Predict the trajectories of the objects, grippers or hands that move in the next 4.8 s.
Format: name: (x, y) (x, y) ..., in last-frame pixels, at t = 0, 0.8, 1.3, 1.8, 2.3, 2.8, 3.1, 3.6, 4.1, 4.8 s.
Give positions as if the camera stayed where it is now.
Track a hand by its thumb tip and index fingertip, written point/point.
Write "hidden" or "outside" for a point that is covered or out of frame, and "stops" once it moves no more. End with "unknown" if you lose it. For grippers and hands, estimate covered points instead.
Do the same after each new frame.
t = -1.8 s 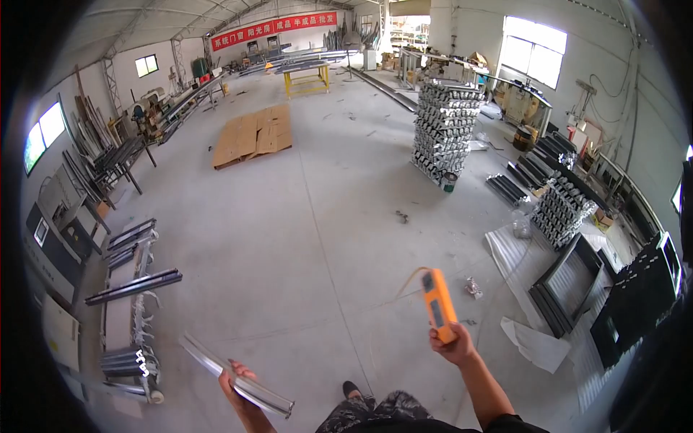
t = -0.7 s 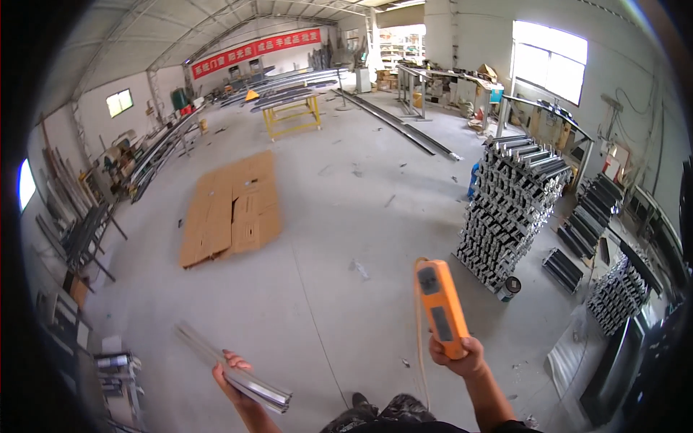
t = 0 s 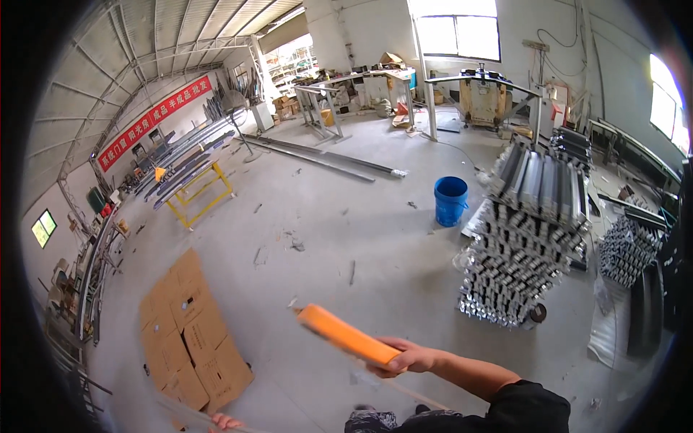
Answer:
orange power strip: (349, 337) (303, 160) (257, 138) (272, 134) (250, 117) (261, 111) (260, 108) (274, 134) (279, 149) (272, 159)
bundle of short aluminium profiles: (211, 420) (199, 202) (192, 195) (217, 149) (214, 139) (228, 122) (233, 118) (243, 121) (257, 137) (257, 146)
left hand: (214, 427)/(215, 421) (193, 201)/(196, 198) (187, 193)/(188, 192) (216, 148)/(218, 148) (214, 137)/(214, 139) (227, 122)/(229, 122) (234, 117)/(235, 118) (243, 120)/(245, 122) (258, 136)/(259, 138) (257, 145)/(258, 147)
right hand: (393, 367)/(360, 355) (303, 162)/(298, 168) (262, 135)/(254, 144) (272, 130)/(268, 137) (253, 114)/(249, 120) (259, 109)/(258, 113) (260, 107)/(260, 110) (276, 131)/(273, 133) (278, 147)/(277, 151) (268, 159)/(269, 161)

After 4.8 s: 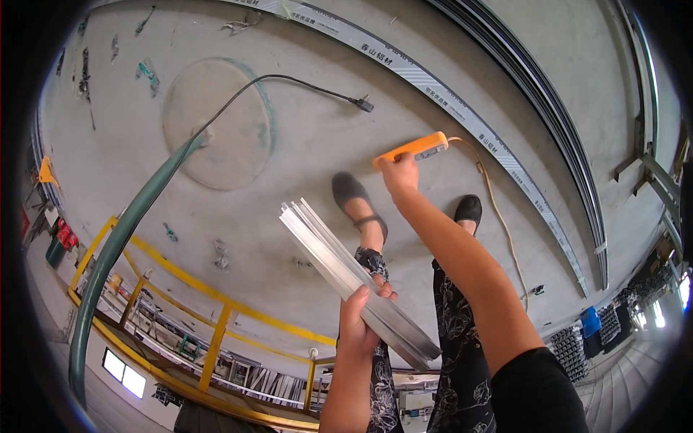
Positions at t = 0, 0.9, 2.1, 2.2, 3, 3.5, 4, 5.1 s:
orange power strip: (412, 149) (411, 134) (411, 134) (411, 134) (415, 132) (414, 134) (406, 130) (406, 130)
bundle of short aluminium profiles: (355, 285) (381, 256) (390, 245) (391, 246) (399, 241) (392, 238) (406, 239) outside
black plug with cord: (363, 104) (407, 186) (387, 147) (388, 146) (392, 143) (390, 144) (377, 141) (377, 141)
left hand: (366, 288)/(369, 272) (388, 251)/(394, 248) (403, 241)/(407, 240) (405, 240)/(409, 239) (414, 236)/(414, 235) (407, 232)/(407, 232) (421, 236)/(416, 231) outside
right hand: (381, 156)/(391, 157) (404, 194)/(411, 187) (392, 155)/(399, 149) (391, 154)/(399, 147) (392, 153)/(401, 133) (393, 154)/(401, 132) (434, 197)/(440, 185) outside

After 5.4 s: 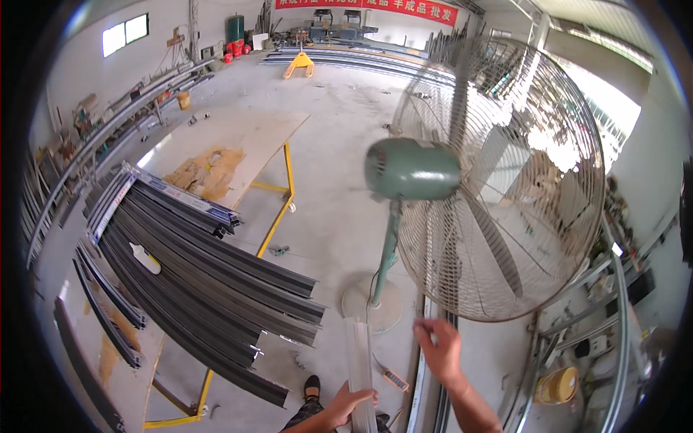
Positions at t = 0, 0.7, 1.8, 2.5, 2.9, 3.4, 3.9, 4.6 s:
bundle of short aluminium profiles: (361, 379) (276, 345) (275, 343) (267, 334) (256, 338) (254, 327) (282, 346) (492, 417)
green pedestal fan: (466, 176) (464, 171) (470, 178) (467, 177) (457, 179) (451, 178) (466, 186) (466, 186)
left hand: (372, 391)/(373, 390) (285, 369)/(290, 363) (286, 363)/(294, 364) (280, 355)/(287, 355) (269, 361)/(273, 359) (262, 348)/(268, 340) (291, 377)/(296, 369) outside/(489, 425)
right hand: (419, 328)/(422, 323) (396, 154)/(406, 144) (400, 160)/(408, 157) (396, 154)/(399, 152) (387, 140)/(399, 140) (398, 144)/(408, 151) (398, 276)/(404, 263) outside

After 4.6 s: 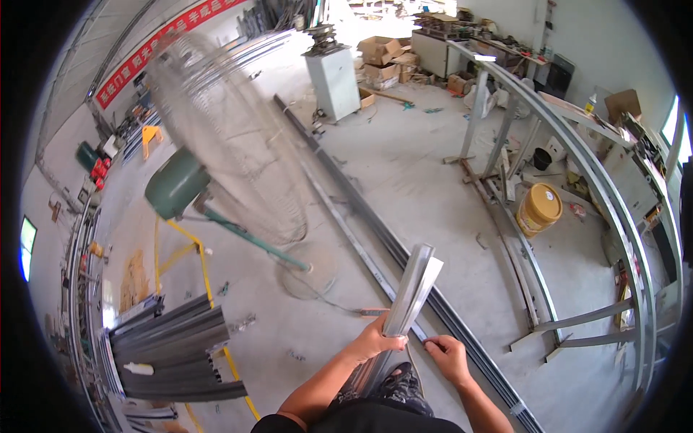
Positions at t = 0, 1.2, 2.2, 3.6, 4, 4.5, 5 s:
bundle of short aluminium profiles: (398, 314) (425, 141) (361, 75) (311, 56) (313, 54) (305, 52) (300, 52)
thin aluminium strip: hidden hidden (373, 71) (345, 56) (344, 58) stops
left hand: (405, 343)/(409, 323) (429, 134)/(433, 138) (362, 72)/(366, 75) (309, 55)/(309, 57) (312, 52)/(311, 56) (304, 50)/(303, 54) (300, 50)/(300, 53)
right hand: (428, 346)/(428, 341) (446, 150)/(442, 147) (377, 66)/(376, 72) (353, 55)/(354, 57) (352, 57)/(353, 59) (347, 61)/(347, 63) (346, 60)/(346, 63)

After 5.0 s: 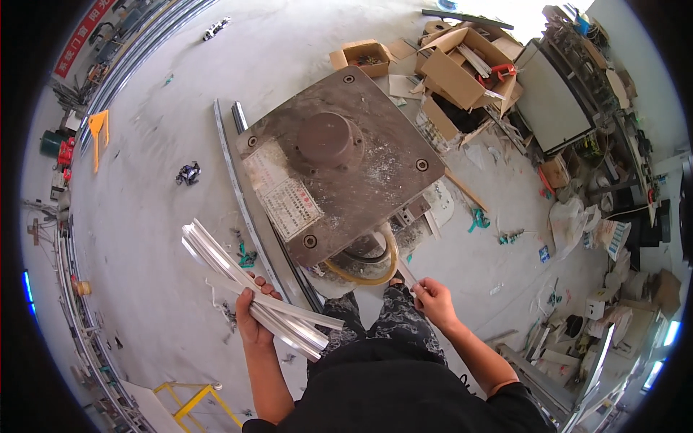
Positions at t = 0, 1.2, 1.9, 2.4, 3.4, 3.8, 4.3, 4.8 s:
bundle of short aluminium profiles: (252, 292) (289, 343) (260, 325) (264, 337) (263, 316) (258, 313) (253, 323) (246, 307)
thin aluminium strip: (403, 268) (416, 290) (431, 299) (425, 300) (409, 263) (400, 263) (394, 258) (393, 258)
left hand: (248, 292)/(251, 276) (285, 342)/(286, 326) (254, 323)/(259, 309) (256, 335)/(258, 320) (257, 313)/(260, 298) (250, 309)/(253, 297) (244, 319)/(247, 306) (238, 301)/(242, 290)
right hand: (415, 287)/(412, 291) (401, 271)/(405, 270) (407, 265)/(407, 275) (402, 266)/(402, 276) (404, 271)/(405, 281) stops

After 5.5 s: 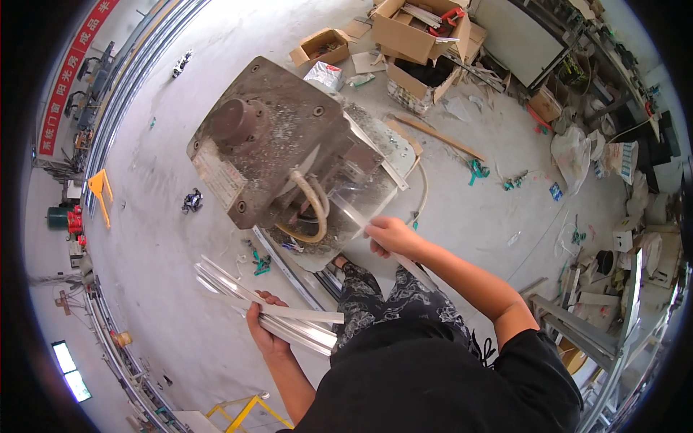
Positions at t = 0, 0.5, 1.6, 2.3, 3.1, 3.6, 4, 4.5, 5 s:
bundle of short aluminium profiles: (263, 309) (282, 333) (253, 299) (269, 303) (297, 308) (255, 281) (248, 271) (304, 311) (308, 315)
thin aluminium strip: (381, 238) (373, 232) (413, 247) (369, 220) (356, 215) (367, 216) (359, 209) (366, 220) (367, 219)
left hand: (254, 305)/(257, 294) (273, 329)/(275, 318) (244, 294)/(253, 287) (258, 297)/(266, 290) (289, 301)/(297, 294) (246, 274)/(257, 269) (241, 265)/(251, 260) (296, 305)/(306, 298) (302, 311)/(309, 301)
right hand: (369, 229)/(369, 239) (358, 224)/(358, 236) (420, 259)/(405, 243) (401, 242)/(401, 250) (379, 236)/(383, 250) (388, 237)/(391, 252) (386, 236)/(388, 250) (395, 251)/(392, 261) (399, 251)/(399, 258)

